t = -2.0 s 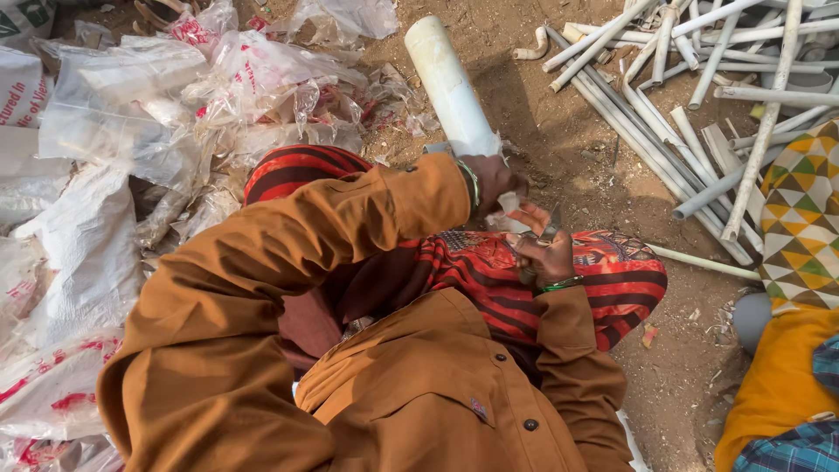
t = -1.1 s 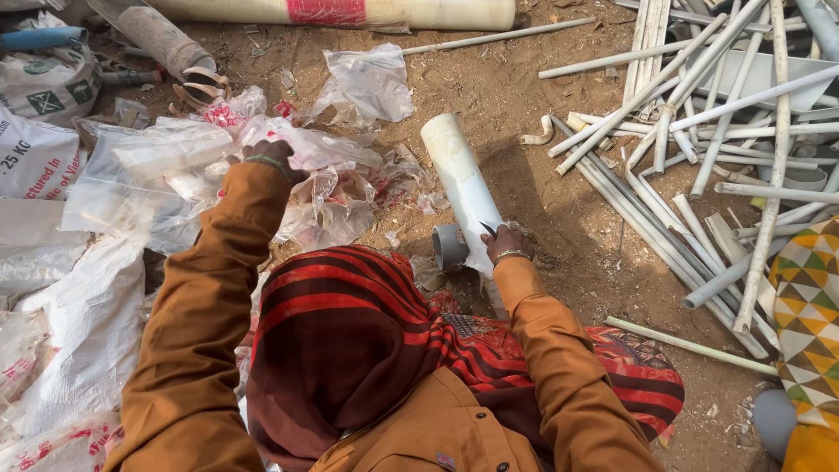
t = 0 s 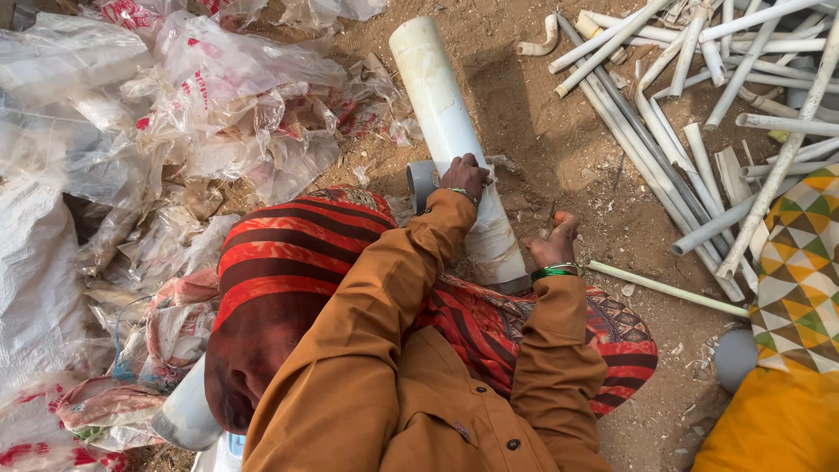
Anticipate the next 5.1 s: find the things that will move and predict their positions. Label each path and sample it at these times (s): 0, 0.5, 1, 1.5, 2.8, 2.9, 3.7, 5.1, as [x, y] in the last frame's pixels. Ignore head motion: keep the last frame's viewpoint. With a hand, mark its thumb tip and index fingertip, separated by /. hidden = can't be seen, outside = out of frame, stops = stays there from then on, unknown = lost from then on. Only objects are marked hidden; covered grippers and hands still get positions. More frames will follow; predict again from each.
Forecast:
large white PVC pipe: [459, 155] [465, 155] [458, 155] [458, 157] [460, 173] stops
small knife: [505, 204] [511, 198] [494, 199] [499, 211] [506, 230] [500, 232] [494, 207] [533, 198]
left hand: [483, 177]/[485, 174] [483, 189]/[480, 189] [481, 189]/[479, 190] [482, 193]/[480, 194] [488, 301]/[503, 286] [490, 300]/[500, 289] [440, 215]/[428, 211] [477, 219]/[470, 225]
right hand: [529, 234]/[559, 213] [513, 206]/[516, 197] [498, 216]/[503, 206] [500, 223]/[506, 210] [492, 236]/[499, 245] [477, 243]/[488, 243] [478, 226]/[487, 216] [505, 207]/[517, 205]

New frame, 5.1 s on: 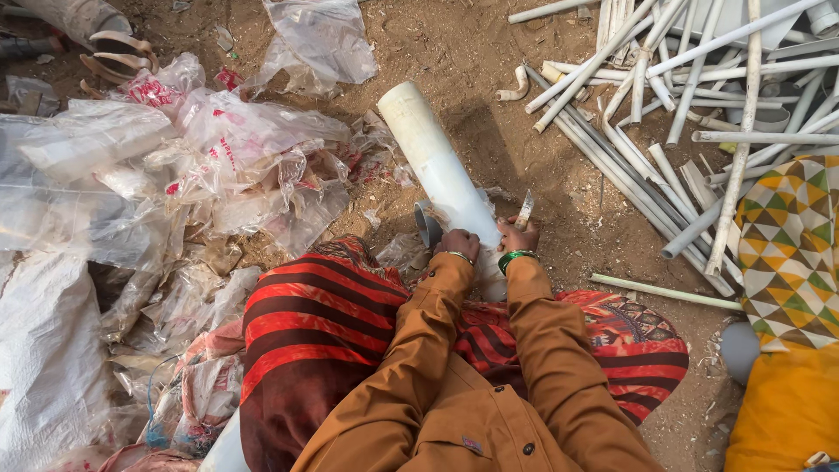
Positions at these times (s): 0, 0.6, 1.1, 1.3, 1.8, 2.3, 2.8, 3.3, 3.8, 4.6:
large white PVC pipe: [454, 191] [451, 177] [448, 179] [450, 177] [458, 180] [454, 171] [459, 176] [456, 178] stops
small knife: [524, 212] [556, 222] [511, 236] [502, 243] [497, 231] [491, 225] [506, 232] [512, 253] [504, 242] [499, 247]
left hand: [475, 238]/[469, 244] [431, 216]/[413, 196] [471, 228]/[475, 227] [478, 230]/[480, 223] [479, 233]/[479, 231] [475, 232]/[477, 230] [473, 233]/[477, 231] [487, 237]/[489, 239] [486, 236]/[486, 233] [484, 241]/[483, 240]
right hand: [500, 223]/[510, 221] [527, 219]/[536, 218] [513, 244]/[509, 247] [508, 248]/[505, 253] [504, 234]/[510, 235] [498, 224]/[502, 221] [513, 234]/[521, 236] [509, 262]/[508, 263] [503, 253]/[512, 249] [498, 252]/[507, 247]

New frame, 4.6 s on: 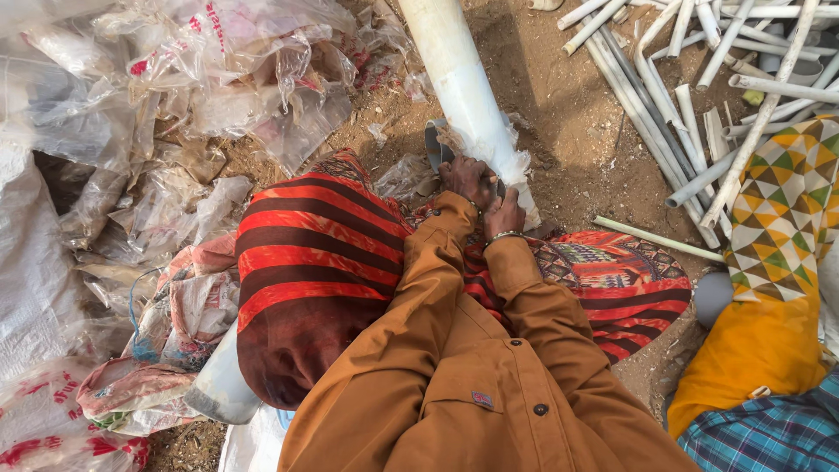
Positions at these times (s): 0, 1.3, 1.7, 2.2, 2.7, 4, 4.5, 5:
large white PVC pipe: [472, 111] [469, 97] [467, 98] [471, 96] [470, 101] [452, 105] [453, 113] [462, 117]
small knife: [499, 189] [502, 173] [481, 165] hidden hidden [522, 153] [510, 161] [521, 159]
left hand: [488, 179]/[488, 178] [478, 162]/[475, 162] [476, 160]/[471, 162] [465, 159]/[460, 161] [465, 158]/[460, 161] [493, 173]/[480, 188] [489, 174]/[479, 186] [477, 200]/[466, 209]
right hand: [498, 194]/[508, 189] [504, 181]/[512, 183] [491, 178]/[498, 174] [484, 175]/[491, 173] [485, 184]/[492, 181] [520, 141]/[516, 160] [505, 161]/[516, 166] [518, 159]/[523, 167]

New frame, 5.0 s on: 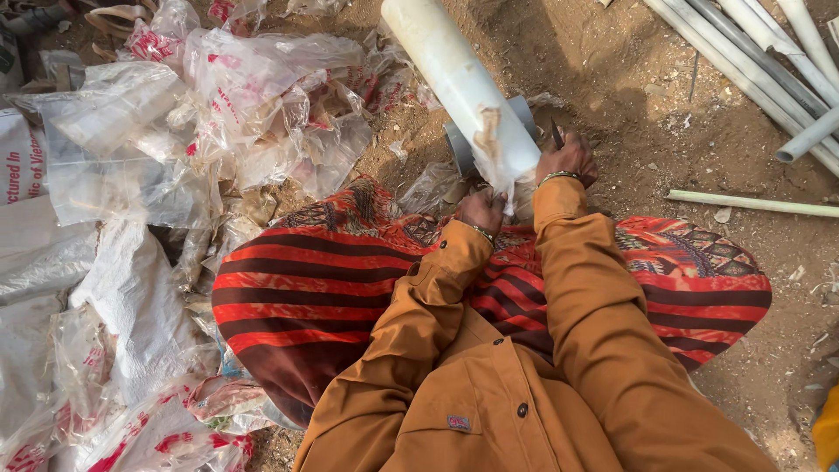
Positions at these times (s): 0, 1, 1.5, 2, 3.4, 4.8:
large white PVC pipe: [478, 111] [464, 117] [471, 108] [475, 103] [471, 91] [476, 98]
small knife: [557, 138] [534, 176] [547, 149] hidden [506, 206] [521, 170]
left hand: [507, 195]/[499, 205] [515, 177]/[496, 187] [513, 179]/[501, 192] [516, 163]/[500, 167] [508, 159]/[498, 168] [513, 168]/[502, 178]
right hand: [553, 139]/[563, 145] [528, 178]/[547, 162] [544, 163]/[558, 143] [547, 169]/[580, 152] [513, 217]/[522, 210] [522, 183]/[529, 174]

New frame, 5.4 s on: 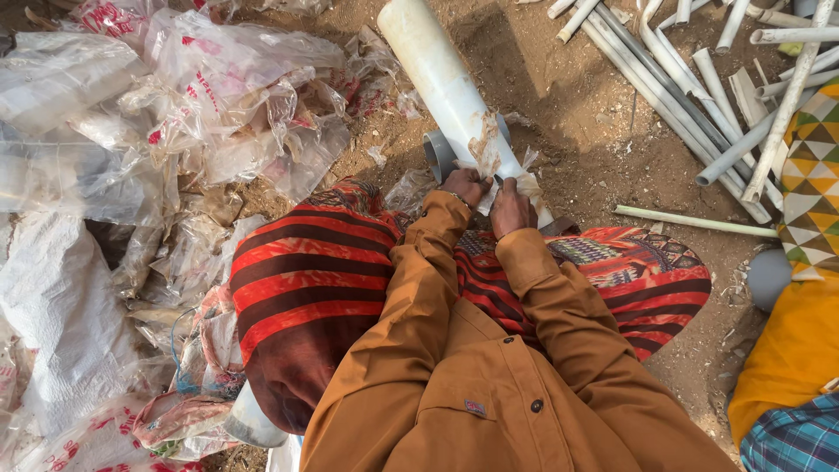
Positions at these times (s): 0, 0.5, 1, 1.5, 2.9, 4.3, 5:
small knife: [499, 182] [503, 205] [494, 198] [484, 188] [525, 177] hidden [585, 64]
left hand: [490, 186]/[480, 192] [483, 192]/[478, 189] [487, 193]/[480, 189] [486, 190]/[477, 186] [459, 148]/[429, 121] [475, 208]/[457, 192] [508, 146]/[506, 144]
right hand: [503, 207]/[510, 196] [507, 215]/[513, 205] [495, 206]/[500, 198] [490, 215]/[494, 200] [502, 189]/[519, 174] [507, 184]/[517, 183] [573, 59]/[576, 83]

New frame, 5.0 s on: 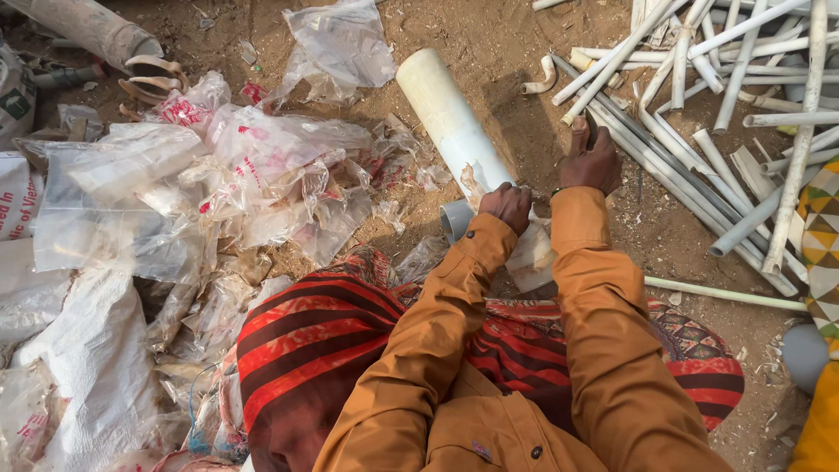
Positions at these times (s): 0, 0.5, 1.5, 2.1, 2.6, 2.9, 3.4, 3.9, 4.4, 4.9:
large white PVC pipe: [475, 168] [480, 155] [489, 162] [495, 158] [494, 154] [497, 159] [491, 156] [496, 154] stops
small knife: [591, 128] [561, 152] [508, 193] [518, 198] [524, 206] [563, 211] [524, 199] [520, 188] stops
left hand: [525, 202]/[523, 199] [509, 199]/[500, 186] [503, 202]/[501, 201] [504, 201]/[500, 203] [499, 199]/[497, 198] [505, 201]/[505, 190] [506, 200]/[506, 197] [507, 198]/[507, 196] [503, 190]/[502, 188] [500, 193]/[497, 191]
right hand: [579, 124]/[584, 144] [554, 231]/[564, 226] [521, 215]/[518, 191] [533, 210]/[521, 192] [542, 221]/[532, 197] [553, 212]/[554, 209] [534, 202]/[536, 198] [534, 188]/[525, 185] [525, 202]/[529, 196] [520, 201]/[531, 200]

